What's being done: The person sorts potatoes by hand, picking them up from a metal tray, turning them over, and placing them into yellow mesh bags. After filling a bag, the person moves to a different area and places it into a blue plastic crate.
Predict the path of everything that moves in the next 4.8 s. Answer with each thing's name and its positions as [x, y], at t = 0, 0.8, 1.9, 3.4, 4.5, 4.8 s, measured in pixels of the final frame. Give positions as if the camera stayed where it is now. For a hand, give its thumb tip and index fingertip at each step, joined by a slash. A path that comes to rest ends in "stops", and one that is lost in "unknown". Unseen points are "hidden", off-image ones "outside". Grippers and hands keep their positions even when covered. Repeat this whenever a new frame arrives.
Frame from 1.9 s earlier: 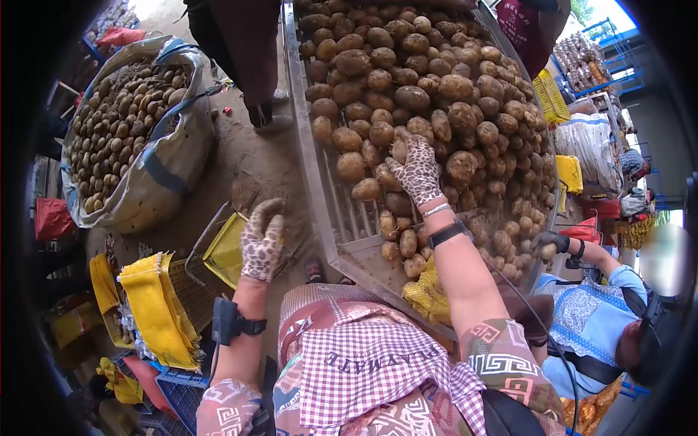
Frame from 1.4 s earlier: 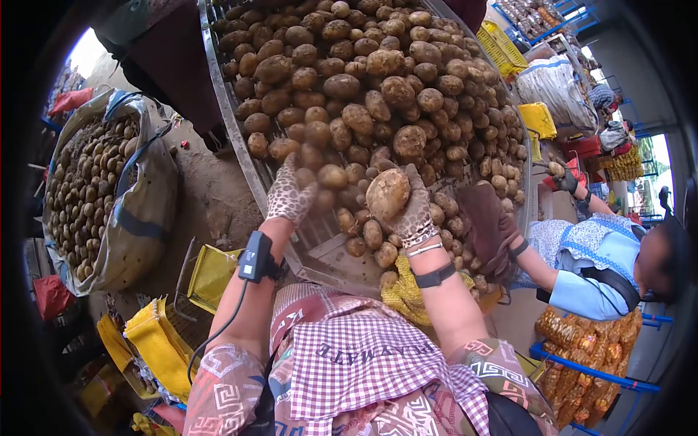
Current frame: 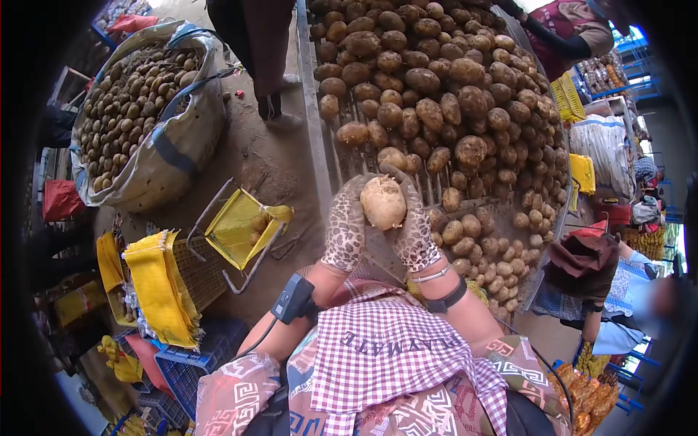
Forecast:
large pale potato: [383, 203] [322, 228] [358, 229] [391, 236] hidden hidden
dirt-speckled potato: [471, 150] [471, 150] [471, 150] [414, 205] hidden hidden
left hand: [364, 194]/[363, 172] [294, 213]/[331, 208] [333, 198]/[360, 200] [393, 191]/[416, 202] [246, 227]/[249, 229] [297, 202]/[301, 199]
right hand: [406, 175]/[381, 166] [399, 168]/[404, 153] [352, 145]/[345, 120] [446, 192]/[424, 182] [442, 231]/[449, 219] [464, 161]/[484, 159]

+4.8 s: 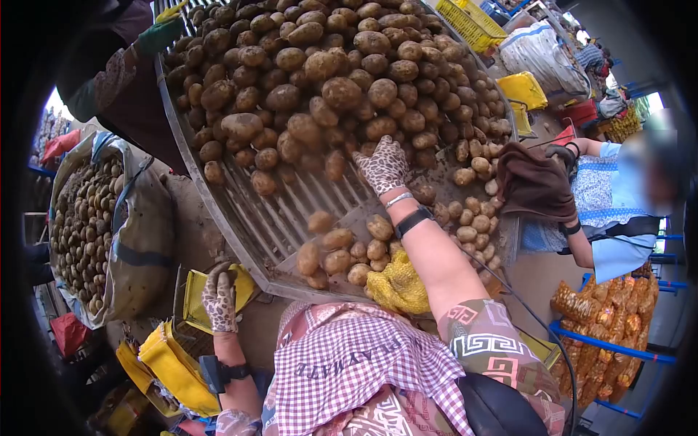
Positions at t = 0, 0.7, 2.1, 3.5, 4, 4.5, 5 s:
round brown potato: hidden [319, 237] [347, 246] hidden hidden hidden hidden
smooth tan potato: hidden hidden hidden [404, 224] [335, 281] [356, 273] [359, 224]
left hand: [223, 272]/[228, 266] [311, 211]/[324, 207] [322, 201]/[359, 197] [212, 276]/[227, 266] [327, 255]/[340, 257] [347, 246]/[363, 250] [355, 199]/[365, 191]
right hand: [359, 155]/[383, 140] [387, 136]/[383, 117] [376, 231]/[372, 195] [416, 210]/[394, 212] [434, 210]/[436, 197] [399, 128]/[407, 108] [385, 133]/[394, 105]

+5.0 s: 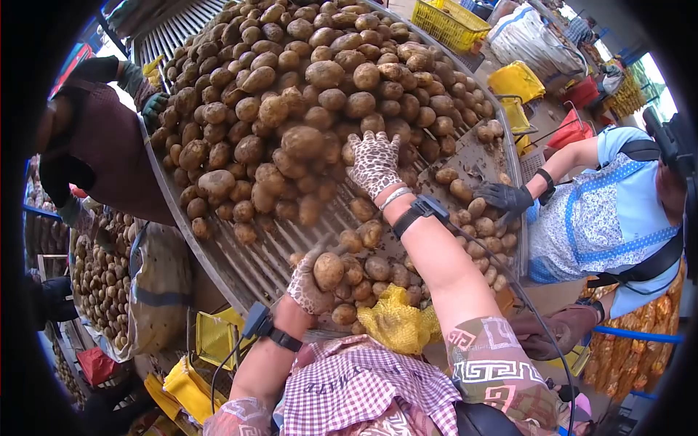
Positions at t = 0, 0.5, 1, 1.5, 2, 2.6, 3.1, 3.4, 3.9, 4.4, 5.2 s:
crumpled yellow mesh bag: [399, 322] [399, 322] [399, 322] [399, 322] [399, 322] [399, 322] [428, 336] [523, 381] [509, 395] [495, 382] [350, 295]
smooth tan potato: [328, 270] [317, 293] [287, 362] [237, 375] hidden hidden hidden hidden hidden hidden hidden
large oblong potato: hidden [333, 261] [287, 308] [224, 353] hidden hidden hidden hidden hidden hidden hidden
round tan potato: hidden [374, 155] [309, 279] [232, 333] hidden hidden hidden hidden hidden hidden hidden
left hand: [319, 248]/[333, 235] [304, 261]/[336, 257] [269, 324]/[291, 294] [214, 362]/[230, 348] [207, 344]/[207, 340] [321, 315]/[312, 268] [371, 291]/[358, 255] [311, 326]/[321, 284] [373, 305]/[382, 271] [408, 252]/[397, 220] [334, 325]/[334, 312]
right hand: [349, 169]/[355, 136] [362, 164]/[391, 142] [310, 267]/[301, 261] [219, 328]/[226, 324] [218, 337]/[204, 315] [344, 325]/[345, 297] [448, 339]/[454, 325] [523, 380]/[526, 361] [502, 394]/[505, 375] [479, 384]/[476, 364] [353, 310]/[338, 292]

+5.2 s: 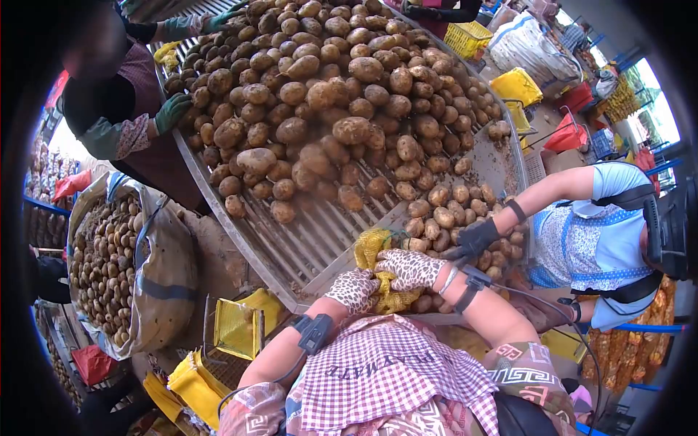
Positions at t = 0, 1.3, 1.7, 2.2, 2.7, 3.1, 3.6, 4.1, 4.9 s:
crumpled yellow mesh bag: [385, 272] [373, 279] [373, 279] [373, 279] [373, 279] [367, 257] [357, 239] [382, 243] [354, 226]
large muddy potato: [351, 130] [365, 159] [357, 195] [343, 232] [388, 225] [434, 237] [414, 248] [402, 259] [414, 217]
oval tan potato: [316, 159] [313, 157] [310, 220] [269, 298] hidden hidden hidden hidden hidden
left hand: [375, 298]/[373, 287] [314, 148]/[320, 141] [284, 205]/[309, 202] [236, 294]/[254, 277] [312, 301]/[282, 263] [364, 259]/[361, 244] [348, 219]/[343, 207] [369, 226]/[358, 209] [377, 260]/[391, 253]
right hand: [391, 284]/[376, 268] [381, 135]/[357, 138] [372, 169]/[347, 173] [345, 208]/[325, 222] [399, 208]/[372, 210] [453, 218]/[431, 215] [428, 231]/[406, 228] [412, 232]/[392, 231] [434, 204]/[413, 198]

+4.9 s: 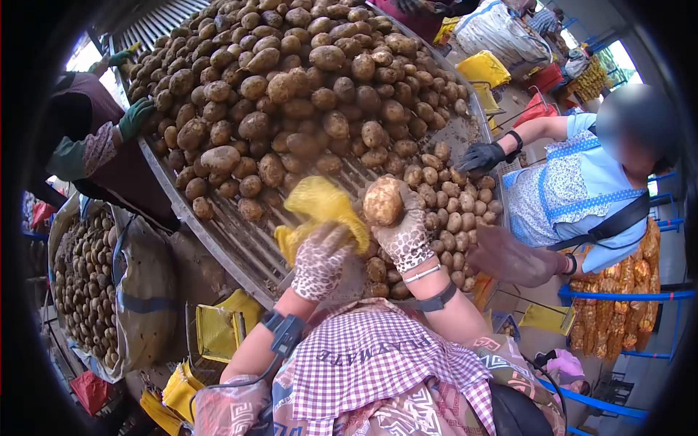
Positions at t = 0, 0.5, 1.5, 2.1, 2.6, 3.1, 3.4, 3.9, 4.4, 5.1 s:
crumpled yellow mesh bag: [322, 216] [317, 207] [329, 237] [329, 237] [319, 252] [372, 257] [335, 258] [349, 233] [349, 233] [342, 227]
large muddy potato: [383, 202] [388, 222] [351, 220] [303, 248] [213, 319] hidden hidden hidden hidden hidden
muddy golden potato: hidden hidden [287, 85] [287, 85] [287, 85] [287, 85] [287, 85] [282, 89] [293, 215] hidden
left hand: [349, 249]/[362, 241] [300, 212]/[295, 196] [325, 238]/[319, 209] [275, 233]/[310, 228] [197, 310]/[207, 303] [239, 321]/[238, 315] [230, 324]/[230, 322] [230, 319]/[224, 312] [252, 212]/[278, 202] [317, 240]/[315, 221]
right hand: [402, 186]/[380, 182] [416, 204]/[376, 201] [376, 202]/[356, 196] [342, 205]/[335, 189] [330, 279]/[313, 245] [382, 266]/[384, 258] [357, 241]/[348, 219] [291, 110]/[282, 77] [300, 219]/[288, 179] [342, 247]/[337, 214]

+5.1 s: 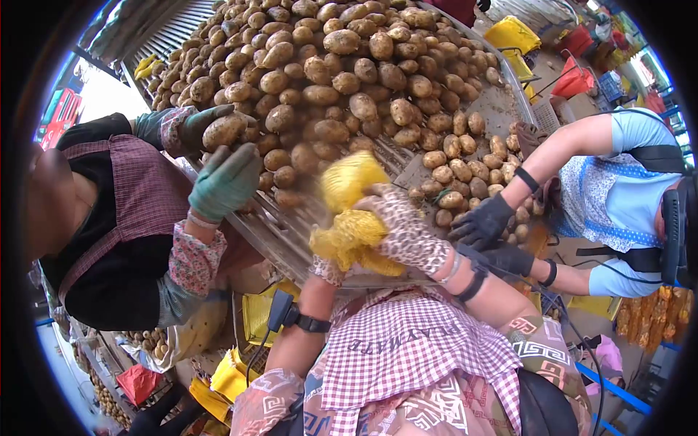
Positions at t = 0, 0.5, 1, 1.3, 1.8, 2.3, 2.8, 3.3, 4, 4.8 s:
crumpled yellow mesh bag: [353, 215] [337, 235] [393, 182] [331, 235] [376, 228] [384, 213] [386, 198] [351, 224] [382, 241] [382, 241]
muddy golden potato: hidden hidden [342, 249] [331, 246] [313, 243] [320, 229] [326, 218] [333, 247] [275, 319] hidden
brown potato: hidden hidden hidden hidden hidden hidden hidden hidden [392, 109] [324, 224]
left hand: [350, 225]/[348, 206] [336, 231]/[346, 218] [323, 233]/[344, 221] [313, 220]/[331, 210] [287, 226]/[315, 215] [295, 219]/[316, 208] [307, 213]/[324, 205] [306, 229]/[328, 220] [262, 314]/[269, 313] [295, 210]/[319, 202]
right hand: [375, 230]/[367, 197] [361, 221]/[350, 198] [387, 193]/[383, 180] [373, 227]/[356, 206] [384, 232]/[380, 207] [405, 207]/[403, 193] [393, 218]/[398, 196] [377, 245]/[371, 226] [385, 113]/[390, 89] [349, 172]/[352, 137]

